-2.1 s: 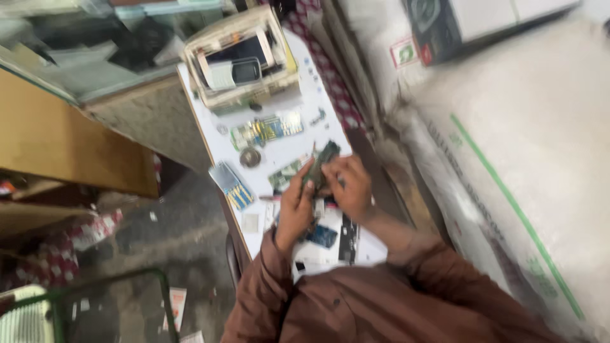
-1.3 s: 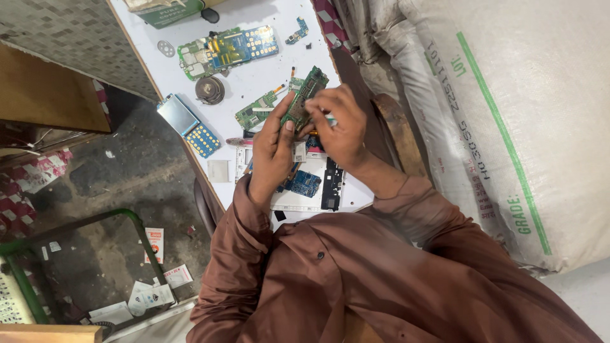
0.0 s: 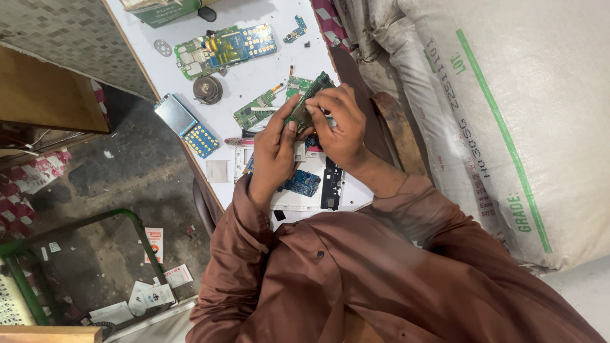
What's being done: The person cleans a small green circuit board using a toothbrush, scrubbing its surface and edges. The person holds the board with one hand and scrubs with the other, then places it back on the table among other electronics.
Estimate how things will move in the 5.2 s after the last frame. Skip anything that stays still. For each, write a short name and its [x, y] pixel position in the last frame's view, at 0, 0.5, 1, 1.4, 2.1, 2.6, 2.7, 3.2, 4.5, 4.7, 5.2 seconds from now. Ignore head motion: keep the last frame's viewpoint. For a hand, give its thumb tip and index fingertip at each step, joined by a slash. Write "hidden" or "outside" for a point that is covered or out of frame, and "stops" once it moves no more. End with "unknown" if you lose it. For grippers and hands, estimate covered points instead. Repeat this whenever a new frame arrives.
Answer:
long green circuit board: [308, 101] [308, 102] [293, 106] [288, 109] [291, 115] [293, 119] [291, 120] [293, 121] [279, 132] [278, 131] [278, 138]
thin metal tool: [326, 114] [328, 113] [313, 117] [304, 124] [302, 143] [311, 141] [312, 139] hidden [308, 142] [308, 145] hidden
left hand: [293, 122]/[296, 96] [294, 123]/[298, 97] [281, 126]/[285, 101] [275, 130]/[278, 105] [277, 137]/[278, 113] [277, 139]/[281, 114] [277, 139]/[281, 115] [280, 139]/[282, 114] [267, 144]/[263, 123] [264, 142]/[269, 132] [263, 145]/[276, 145]
right hand: [308, 105]/[312, 100] [308, 105]/[310, 100] [294, 110]/[297, 105] [287, 116]/[288, 111] [286, 130]/[287, 128] [292, 130]/[292, 128] [295, 130]/[295, 126] [290, 137]/[290, 135] [290, 133]/[292, 133] [289, 137]/[290, 135] [291, 142]/[292, 141]

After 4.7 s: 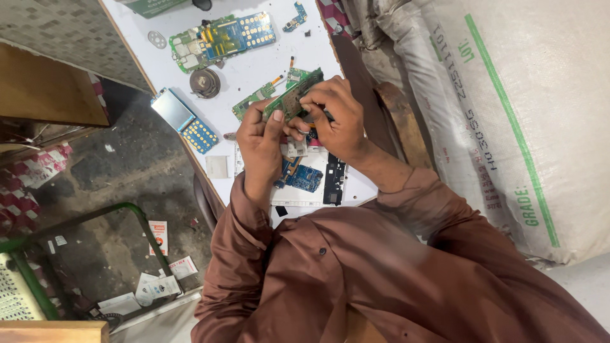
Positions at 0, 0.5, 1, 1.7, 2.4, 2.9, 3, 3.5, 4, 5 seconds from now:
long green circuit board: [293, 97] [294, 104] [290, 108] [294, 109] [294, 108] [291, 108] [289, 108] [288, 109] [304, 101] [312, 86]
left hand: [278, 110]/[283, 100] [277, 112]/[291, 112] [275, 107]/[287, 122] [281, 105]/[290, 126] [282, 104]/[290, 125] [280, 104]/[289, 123] [279, 104]/[288, 125] [277, 96]/[284, 117] [293, 89]/[299, 109] [257, 53]/[238, 48]
right hand: [304, 103]/[306, 100] [307, 108]/[308, 106] [306, 111]/[304, 111] [310, 105]/[305, 107] [307, 105]/[305, 105] [309, 105]/[304, 105] [306, 118]/[298, 117] [305, 101]/[299, 100] [317, 96]/[311, 96] [410, 83]/[401, 74]

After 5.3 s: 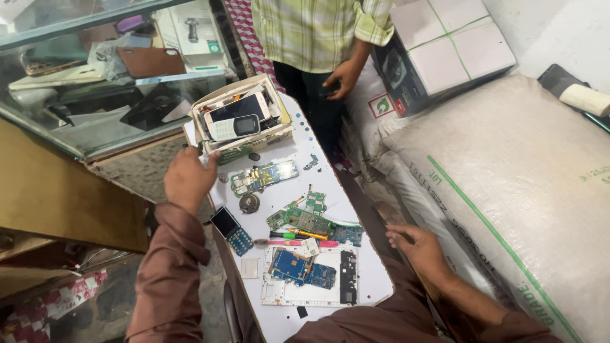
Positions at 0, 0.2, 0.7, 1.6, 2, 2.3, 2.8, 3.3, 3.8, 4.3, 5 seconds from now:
left hand: [220, 149]/[198, 152] [201, 132]/[195, 152] [205, 140]/[220, 146] [191, 146]/[203, 145] [197, 149]/[208, 148] [198, 152]/[207, 150] [205, 159]/[213, 159] [200, 166]/[207, 162] [189, 178]/[195, 172] [158, 223]/[165, 216] [176, 269]/[179, 261]
right hand: [390, 235]/[385, 224] [390, 246]/[384, 237] [378, 242]/[378, 257] [356, 218]/[356, 224] [368, 206]/[374, 211] [366, 203]/[373, 205] [371, 206]/[380, 215] [365, 201]/[370, 214] [363, 190]/[374, 199] [323, 172]/[343, 181] [314, 160]/[316, 164]

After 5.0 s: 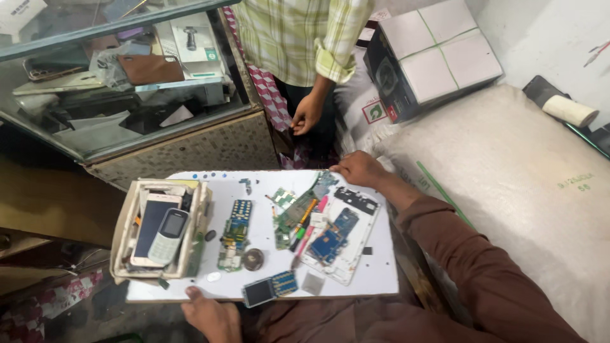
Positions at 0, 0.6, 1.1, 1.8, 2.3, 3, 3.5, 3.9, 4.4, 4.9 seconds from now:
left hand: [184, 278]/[186, 269] [251, 342]/[251, 323] outside/[247, 330] [137, 276]/[183, 273] [153, 277]/[178, 267] [169, 297]/[178, 282] [169, 313]/[175, 301] [162, 314]/[170, 301] [172, 299]/[177, 285] [168, 289]/[182, 277]
right hand: [323, 167]/[324, 170] [353, 182]/[365, 181] [344, 181]/[358, 185] [339, 188]/[356, 189] [335, 180]/[351, 185] [403, 208]/[396, 227] [400, 204]/[394, 220] [396, 201]/[390, 221] [394, 168]/[388, 171] [388, 170]/[384, 158]

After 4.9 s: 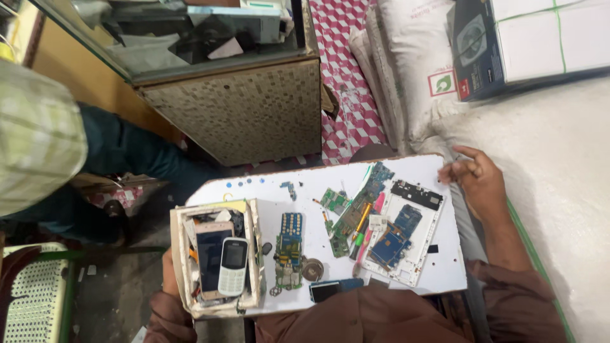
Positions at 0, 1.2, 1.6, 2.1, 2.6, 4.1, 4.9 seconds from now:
left hand: [192, 231]/[206, 221] [190, 269]/[243, 244] [271, 264]/[265, 258] [277, 236]/[260, 220] [276, 176]/[268, 160] [261, 89]/[265, 72] [275, 162]/[289, 164]
right hand: [452, 157]/[451, 141] [419, 159]/[420, 154] [421, 166]/[424, 164] [432, 172]/[434, 167] [448, 179]/[450, 180] [423, 210]/[419, 210] [423, 209]/[418, 208]

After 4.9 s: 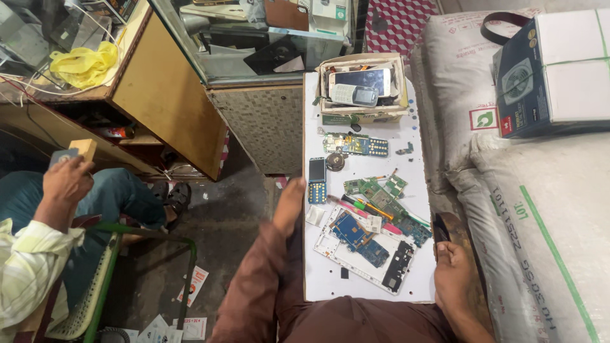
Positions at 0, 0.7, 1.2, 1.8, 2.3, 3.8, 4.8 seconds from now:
long green circuit board: [384, 202] [384, 202] [384, 202] [384, 202] [384, 202] [361, 185] [387, 210]
thin metal tool: hidden hidden hidden [441, 222] [425, 237] [414, 232] [401, 227]
green and white toothbrush: [414, 215] [414, 215] [414, 215] [414, 215] [414, 215] [389, 211] [373, 195]
left hand: [307, 170]/[319, 175] [306, 224]/[307, 220] [299, 225]/[299, 222] [304, 232]/[288, 217] [347, 214]/[352, 199] [345, 190]/[339, 187] [369, 224]/[373, 210]
right hand: [439, 233]/[434, 232] [434, 203]/[429, 204] [424, 207]/[424, 206] [448, 220]/[446, 217] [435, 237]/[441, 225] [416, 230]/[413, 226] [394, 224]/[398, 220]

